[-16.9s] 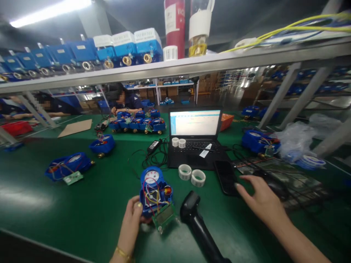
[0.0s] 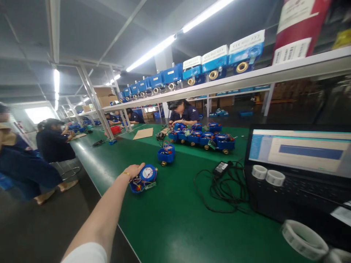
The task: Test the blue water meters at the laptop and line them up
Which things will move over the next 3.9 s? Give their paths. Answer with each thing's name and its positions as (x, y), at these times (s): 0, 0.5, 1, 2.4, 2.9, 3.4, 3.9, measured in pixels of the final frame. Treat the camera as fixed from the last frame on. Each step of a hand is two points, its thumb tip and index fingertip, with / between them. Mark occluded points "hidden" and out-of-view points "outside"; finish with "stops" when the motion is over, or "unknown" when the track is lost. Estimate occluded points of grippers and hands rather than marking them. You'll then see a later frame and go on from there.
blue water meter with wired circuit board: (144, 179) (171, 217) hidden hidden (234, 243) (237, 246) outside
left hand: (145, 169)/(141, 170) (169, 189)/(171, 209) unknown

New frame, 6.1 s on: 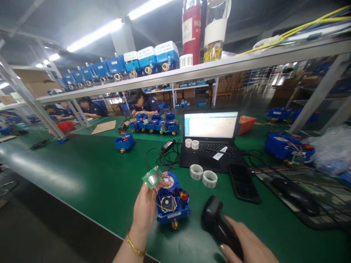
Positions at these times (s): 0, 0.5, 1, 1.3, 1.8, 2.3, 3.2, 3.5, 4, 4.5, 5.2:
blue water meter with wired circuit board: (171, 200) (171, 195) (174, 200) (175, 202) (166, 188) (166, 189) (174, 198) (175, 196) (174, 196) stops
black computer mouse: (296, 196) (286, 187) (286, 186) (286, 187) (285, 188) (286, 188) (285, 188) (284, 187) (284, 187) (284, 188) (287, 189)
left hand: (149, 179)/(161, 175) (155, 189)/(147, 172) unknown

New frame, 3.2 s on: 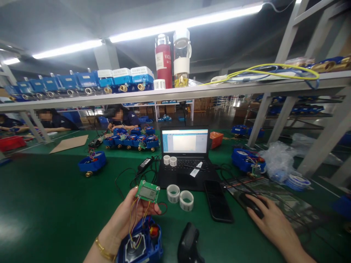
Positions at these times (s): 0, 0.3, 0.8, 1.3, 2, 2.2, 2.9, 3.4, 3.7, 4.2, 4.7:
blue water meter with wired circuit board: (141, 241) (143, 238) (142, 239) (142, 239) (141, 241) (140, 243) (144, 247) (142, 239) (143, 248) (145, 239) (145, 248)
black computer mouse: (252, 205) (251, 204) (251, 204) (251, 204) (253, 205) (253, 205) (263, 214) stops
left hand: (142, 185)/(156, 199) (141, 185)/(155, 199) (141, 185)/(154, 200) (141, 186)/(154, 198) (141, 186)/(153, 200) (142, 186)/(154, 199) (151, 187)/(166, 205) (151, 188)/(166, 200) (149, 187)/(164, 200) (146, 188)/(162, 202) (146, 189)/(162, 202)
right hand: (250, 206)/(247, 195) (250, 206)/(246, 195) (250, 205)/(247, 195) (250, 206)/(247, 195) (252, 205)/(250, 197) (252, 206)/(250, 197) (170, 197)/(170, 206) (164, 196)/(169, 208) (165, 200)/(168, 210) unknown

